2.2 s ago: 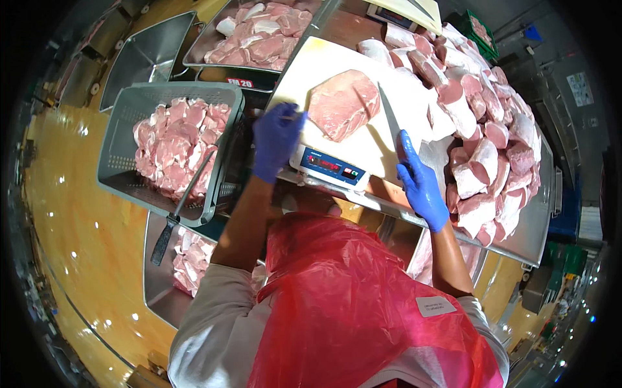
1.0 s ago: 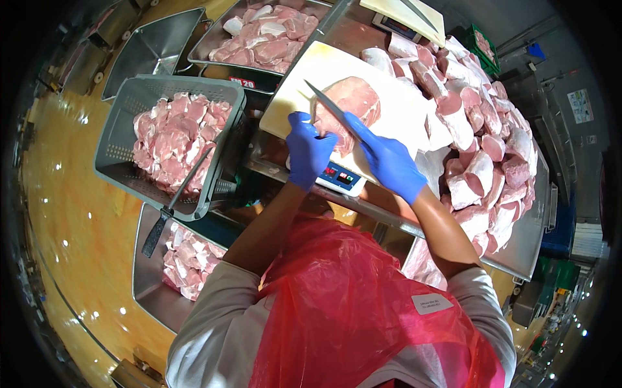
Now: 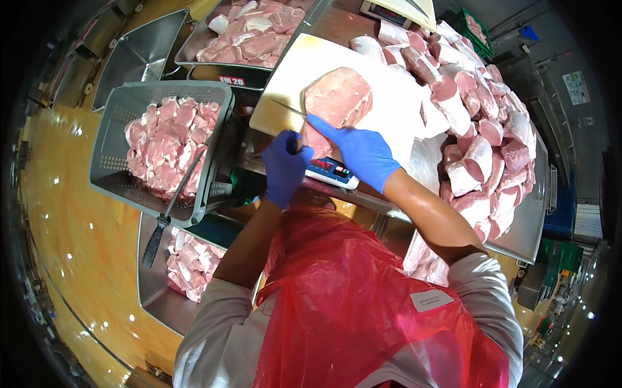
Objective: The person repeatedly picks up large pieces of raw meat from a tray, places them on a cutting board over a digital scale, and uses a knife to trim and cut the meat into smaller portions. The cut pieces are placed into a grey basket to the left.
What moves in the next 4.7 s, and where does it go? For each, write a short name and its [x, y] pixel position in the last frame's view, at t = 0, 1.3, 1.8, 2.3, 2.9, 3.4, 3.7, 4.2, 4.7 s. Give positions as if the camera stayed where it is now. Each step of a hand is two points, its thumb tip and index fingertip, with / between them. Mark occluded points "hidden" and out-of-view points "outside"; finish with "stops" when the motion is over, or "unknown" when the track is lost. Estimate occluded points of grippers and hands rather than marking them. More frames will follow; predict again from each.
large black-handled butcher knife: [301, 114] [442, 123] [418, 99] [380, 120] [331, 136] [413, 131] [366, 92] [422, 77] [465, 223]
short raw pork loin chunk: [339, 97] [336, 105] [336, 105] [329, 98] [333, 100] [333, 100] [331, 96] [314, 78] hidden
left hand: [305, 148]/[299, 146] [132, 93]/[123, 77] [239, 91]/[235, 78] [293, 93]/[291, 76] [308, 129]/[306, 130] [203, 103]/[193, 97] [307, 90]/[309, 79] [286, 86]/[309, 70] [439, 147]/[446, 133]
right hand: [344, 150]/[317, 119] [433, 138]/[431, 144] [408, 106]/[403, 109] [375, 133]/[379, 135] [351, 159]/[352, 149] [404, 145]/[402, 145] [359, 90]/[353, 88] [411, 85]/[395, 60] [459, 223]/[454, 218]

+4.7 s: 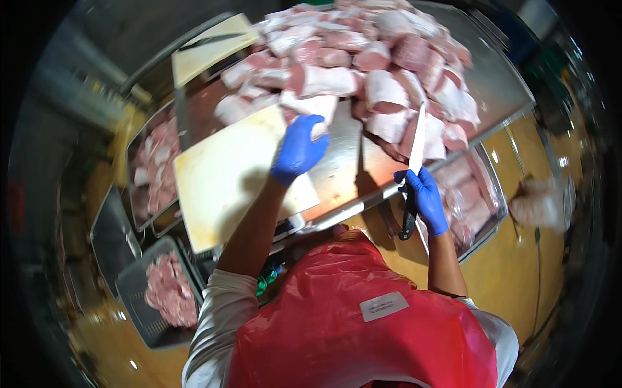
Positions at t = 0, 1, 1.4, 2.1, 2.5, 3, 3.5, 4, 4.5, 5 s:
large black-handled butcher knife: [415, 165] [431, 175] [385, 148] [294, 165] [272, 178] [224, 210] [231, 212] [261, 213] [209, 219] [315, 164]
long raw pork loin chunk: [313, 112] [358, 108] [234, 182] [230, 185] [225, 190] [224, 190] [225, 186] [224, 193] stops
thick round pork slice: hidden hidden hidden hidden hidden hidden [240, 219] [238, 228] [240, 237] [260, 337]
left hand: [325, 135]/[320, 119] [336, 107]/[354, 101] [197, 162]/[205, 166] [190, 179]/[174, 160] [223, 226]/[208, 225] [233, 221]/[218, 227] [232, 216]/[219, 218] [232, 230]/[229, 235] [239, 242]/[234, 244] [252, 341]/[248, 339]
right hand: [408, 171]/[401, 171] [425, 184]/[419, 184] [381, 162]/[375, 161] [291, 174]/[287, 174] [297, 196]/[275, 170] [272, 222]/[237, 209] [285, 223]/[241, 210] [311, 222]/[271, 213] [255, 226]/[215, 218] [346, 187]/[325, 160]

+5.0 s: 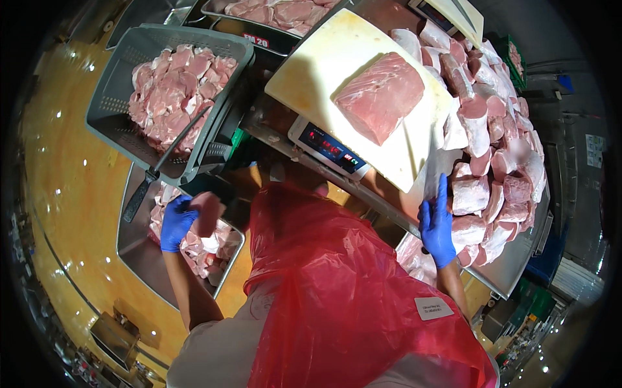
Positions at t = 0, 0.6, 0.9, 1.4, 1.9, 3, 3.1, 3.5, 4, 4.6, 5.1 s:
large black-handled butcher knife: [433, 167] [435, 75] [383, 116] [373, 157] [348, 118] [388, 127] [392, 132] [367, 114] [384, 176] [338, 79] [419, 127]
long raw pork loin chunk: [379, 97] [387, 95] [384, 93] [384, 94] [384, 94] [374, 97] [379, 102] [390, 100] [382, 106] [393, 91] [384, 110]
left hand: [195, 211]/[192, 203] [351, 109]/[361, 95] [351, 127]/[352, 112] [341, 122]/[342, 120] [324, 134]/[321, 132] [372, 86]/[385, 71] [370, 78]/[376, 63] [345, 103]/[336, 102] [321, 104]/[314, 105] [331, 109]/[329, 108] [356, 130]/[349, 127]
right hand: [427, 204]/[444, 176] [428, 78]/[423, 83] [380, 151]/[387, 145] [390, 194]/[392, 186] [371, 164]/[373, 151] [381, 133]/[368, 128] [383, 145]/[373, 142] [369, 124]/[374, 87] [408, 215]/[401, 175] [350, 107]/[344, 73] [419, 157]/[428, 124]

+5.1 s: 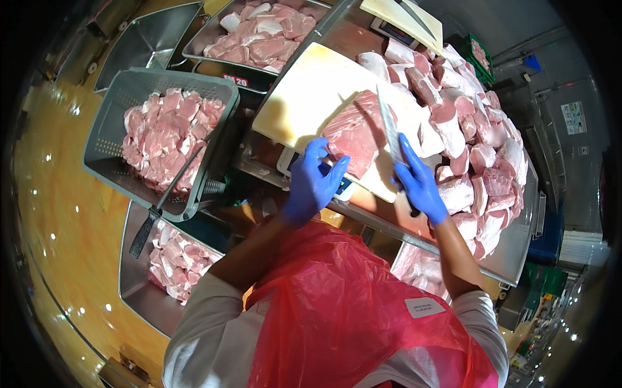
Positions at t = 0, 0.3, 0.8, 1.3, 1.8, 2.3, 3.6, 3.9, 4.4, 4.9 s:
large black-handled butcher knife: [394, 141] [344, 122] [327, 126] [365, 159] [365, 177] [414, 122] [321, 118] [353, 187] [397, 128] [322, 124]
long raw pork loin chunk: [360, 132] [361, 115] [363, 117] [354, 121] [354, 121] [354, 121] [344, 119] [343, 123] [343, 122] [342, 115]
left hand: [337, 154]/[331, 152] [313, 114]/[312, 112] [322, 132]/[315, 132] [309, 163]/[301, 155] [322, 168]/[319, 163] [275, 210]/[277, 192] [322, 165]/[319, 164] [306, 158]/[302, 157] [324, 158]/[325, 147] [314, 153]/[311, 145]
right hand: [398, 168]/[401, 137] [341, 138]/[350, 107] [344, 148]/[331, 115] [401, 197]/[382, 166] [410, 196]/[381, 174] [407, 132]/[402, 134] [339, 173]/[334, 132] [388, 230]/[368, 198] [388, 136]/[410, 109] [338, 178]/[333, 135]

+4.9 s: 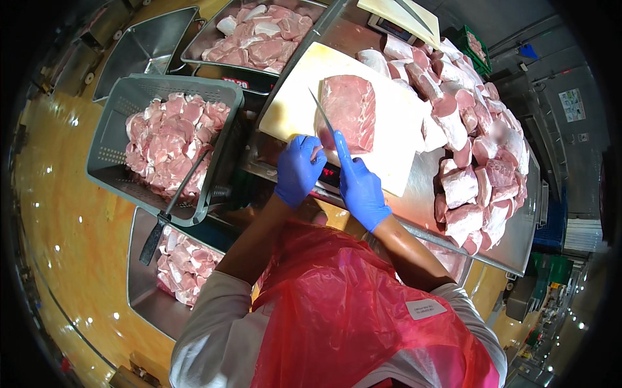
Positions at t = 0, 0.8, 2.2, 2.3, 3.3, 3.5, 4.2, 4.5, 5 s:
large black-handled butcher knife: [328, 123] [343, 131] [365, 175] [384, 184] [368, 131] [338, 111] [369, 172] [326, 92] [366, 190]
long raw pork loin chunk: [347, 113] [348, 114] [348, 114] [348, 114] [358, 120] [361, 120] [356, 119] [365, 119] [359, 127]
small pork trimming: hidden [324, 149] [309, 186] [279, 197] hidden hidden hidden hidden hidden
thick pork end slice: hidden hidden hidden hidden hidden hidden hidden [321, 147] [297, 139]
left hand: [321, 153]/[318, 144] [331, 151]/[322, 139] [301, 171]/[305, 171] [277, 192]/[280, 189] [333, 127]/[316, 117] [329, 132]/[317, 130] [318, 120]/[309, 109] [324, 151]/[318, 140] [294, 135]/[284, 124]
right hand: [346, 176]/[340, 134] [364, 187]/[354, 145] [408, 217]/[384, 185] [418, 213]/[406, 183] [368, 164]/[382, 132] [346, 165]/[351, 120] [388, 222]/[380, 180] [333, 153]/[338, 104] [395, 235]/[378, 198]

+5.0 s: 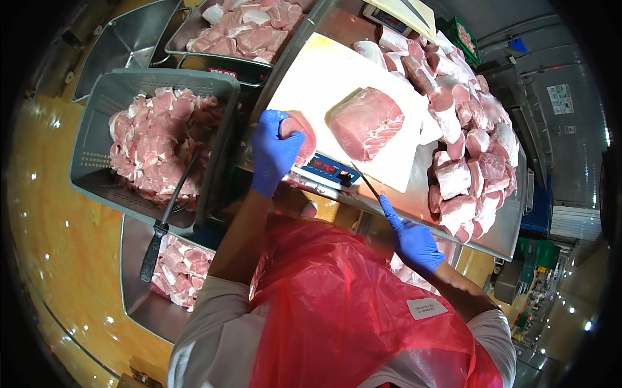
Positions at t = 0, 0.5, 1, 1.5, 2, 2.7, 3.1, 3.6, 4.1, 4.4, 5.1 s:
large black-handled butcher knife: [369, 186] [412, 135] [412, 99] [351, 123] [390, 188] [359, 160] [351, 146] [405, 156] [448, 127] [415, 156] [350, 137]
thin pork slice: hidden hidden hidden hidden hidden [338, 141] [335, 151] [241, 111] hidden hidden hidden
left hand: [297, 132]/[286, 120] [221, 252]/[219, 248] [340, 120]/[333, 108] [354, 145]/[350, 142] [331, 137]/[321, 133] [335, 140]/[326, 146] [329, 153]/[321, 156] [229, 120]/[228, 124] [299, 124]/[297, 114] [307, 117]/[308, 108] [337, 134]/[329, 134]
right hand: [398, 229]/[383, 196] [406, 153]/[406, 146] [407, 102]/[400, 106] [365, 159]/[368, 149] [408, 214]/[411, 210] [382, 192]/[382, 185] [372, 182]/[372, 170] [418, 186]/[418, 191] [439, 143]/[434, 141] [404, 182]/[404, 185] [362, 175]/[363, 167]

